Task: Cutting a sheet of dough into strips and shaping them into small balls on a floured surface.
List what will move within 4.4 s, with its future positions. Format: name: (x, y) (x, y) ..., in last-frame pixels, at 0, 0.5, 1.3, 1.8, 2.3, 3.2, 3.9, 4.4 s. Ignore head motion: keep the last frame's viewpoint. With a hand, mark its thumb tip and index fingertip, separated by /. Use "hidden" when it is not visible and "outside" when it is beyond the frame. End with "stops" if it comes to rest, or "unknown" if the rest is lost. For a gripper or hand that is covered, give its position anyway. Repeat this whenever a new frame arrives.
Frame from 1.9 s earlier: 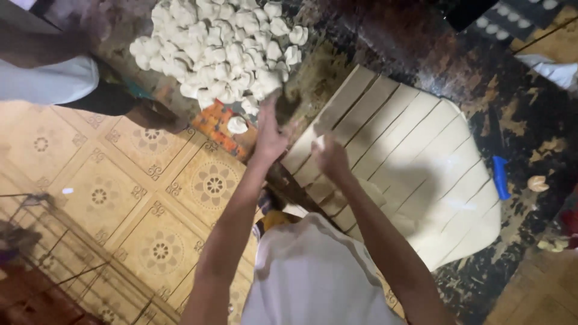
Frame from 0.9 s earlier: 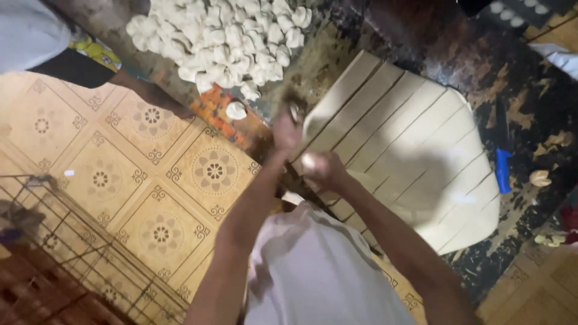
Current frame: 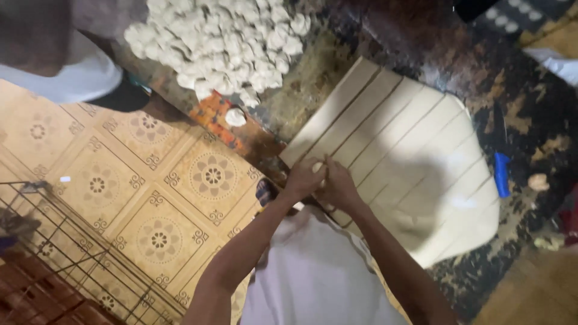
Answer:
dough strip: (332, 181) (323, 174) (323, 180) (319, 177) (311, 154) (310, 168) (305, 180) hidden
long dough strip: (331, 108) (331, 108) (331, 108) (331, 108) (331, 108) (331, 108) (331, 108) (347, 105)
left hand: (325, 167)/(322, 165) (317, 141)/(310, 150) (317, 169)/(314, 155) (312, 155)/(307, 166) (286, 117)/(270, 94) (310, 156)/(306, 173) (307, 159)/(295, 134) (313, 154)/(317, 156)
right hand: (315, 188)/(322, 161) (317, 179)/(327, 183) (326, 182)/(323, 176) (311, 175)/(313, 174) (302, 161)/(301, 153) (306, 172)/(309, 171) (304, 174)/(301, 172) (335, 162)/(341, 151)

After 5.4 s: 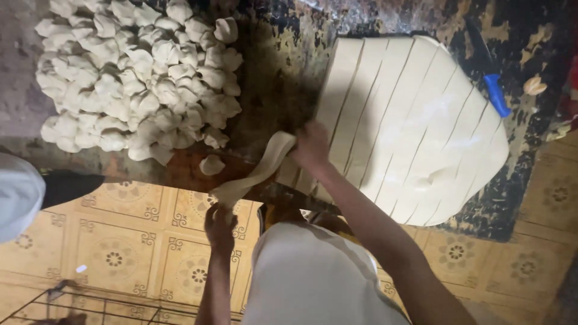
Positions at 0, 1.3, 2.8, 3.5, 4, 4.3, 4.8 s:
long dough strip: (262, 172) (381, 185) (400, 181) (395, 170) (412, 197) (398, 182) (389, 195)
left hand: (226, 206)/(220, 200) (305, 180)/(294, 178) (307, 171)/(298, 170) (322, 174)/(321, 182) (316, 182)/(290, 163) (336, 178)/(330, 170) (302, 166)/(297, 169)
right hand: (290, 148)/(293, 135) (323, 229)/(319, 217) (325, 233)/(323, 215) (326, 204)/(329, 195) (322, 200)/(322, 181) (339, 205)/(336, 173) (327, 241)/(324, 226)

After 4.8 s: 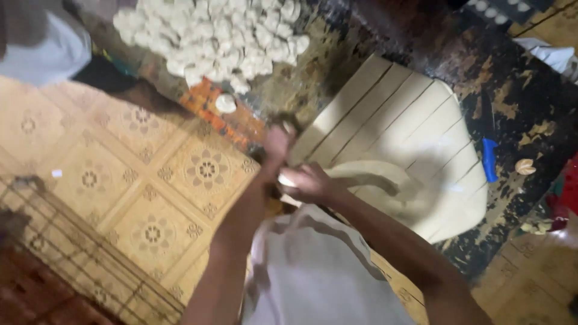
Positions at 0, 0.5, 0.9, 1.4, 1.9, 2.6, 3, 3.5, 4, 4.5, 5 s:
long dough strip: (354, 170) (352, 173) (347, 180) (337, 173) (337, 175) (321, 172) (323, 173) (310, 180) (301, 183) (305, 162) (301, 166)
small dough ball: hidden hidden hidden hidden hidden (300, 159) (259, 106) stops
left hand: (294, 130)/(289, 133) (317, 167)/(315, 161) (305, 140)/(301, 152) (305, 174)/(306, 151) (314, 152)/(306, 159) (310, 167)/(310, 155) (319, 162)/(317, 163) (297, 130)/(289, 133) (296, 179)/(300, 169) (301, 160)/(297, 163) (297, 148)/(295, 155)
right hand: (284, 188)/(289, 176) (307, 173)/(319, 160) (298, 176)/(305, 176) (302, 177)/(305, 168) (304, 169)/(310, 170) (307, 173)/(310, 166) (307, 179)/(319, 163) (301, 178)/(304, 172) (299, 194)/(300, 170) (305, 179)/(311, 154) (294, 170)/(304, 170)

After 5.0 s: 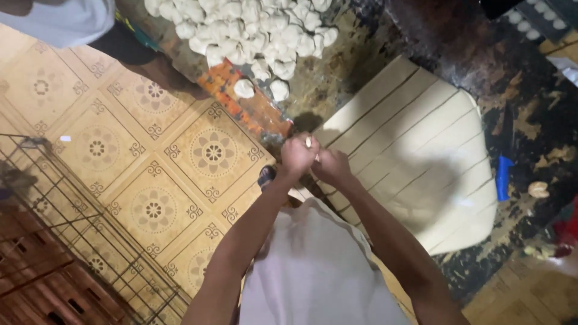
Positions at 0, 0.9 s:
small dough ball: (307, 144) (316, 94)
left hand: (314, 137)/(311, 144) (327, 157)/(323, 148)

